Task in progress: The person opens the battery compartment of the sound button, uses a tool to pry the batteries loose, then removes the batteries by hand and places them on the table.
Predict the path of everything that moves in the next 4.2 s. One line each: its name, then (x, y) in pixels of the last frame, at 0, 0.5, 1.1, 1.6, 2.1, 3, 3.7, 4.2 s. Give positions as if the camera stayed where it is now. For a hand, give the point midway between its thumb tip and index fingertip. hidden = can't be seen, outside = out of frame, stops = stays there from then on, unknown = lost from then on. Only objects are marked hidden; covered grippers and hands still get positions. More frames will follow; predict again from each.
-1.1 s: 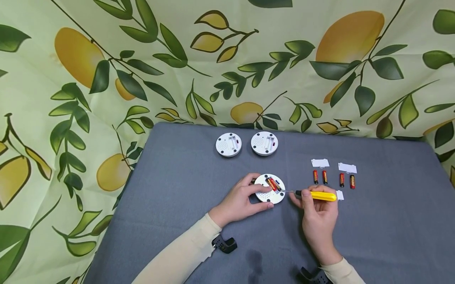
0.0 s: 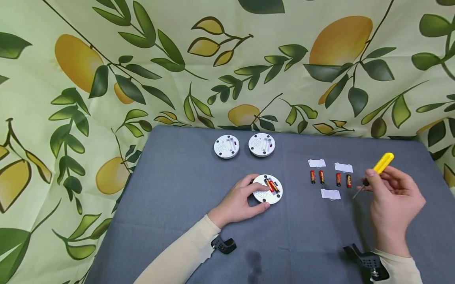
yellow-handled screwdriver: (375, 174) (400, 189) (397, 191) (398, 196) stops
red and black battery: (274, 185) (274, 185) (274, 185) (274, 185) (275, 188) (276, 192) (285, 196) (310, 207)
right hand: (380, 169) (409, 186) (407, 190) (308, 179) (277, 190) (278, 196) (286, 200) (312, 210)

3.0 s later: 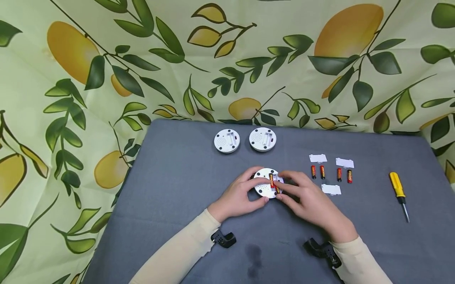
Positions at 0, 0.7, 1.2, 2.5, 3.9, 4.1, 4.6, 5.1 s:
red and black battery: (277, 188) (286, 192) (311, 203) (328, 205) (328, 201) stops
red and black battery: (272, 181) (272, 181) (272, 181) (272, 181) (272, 178) (273, 178) (277, 178) (311, 189)
right hand: (279, 191) (287, 196) (313, 206) (322, 205) (274, 182) (274, 181) (279, 181) (314, 193)

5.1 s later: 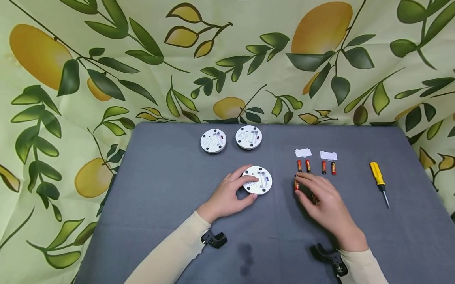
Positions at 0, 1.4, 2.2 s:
red and black battery: (296, 184) (323, 198) (323, 199)
right hand: (300, 188) (326, 202) (270, 186)

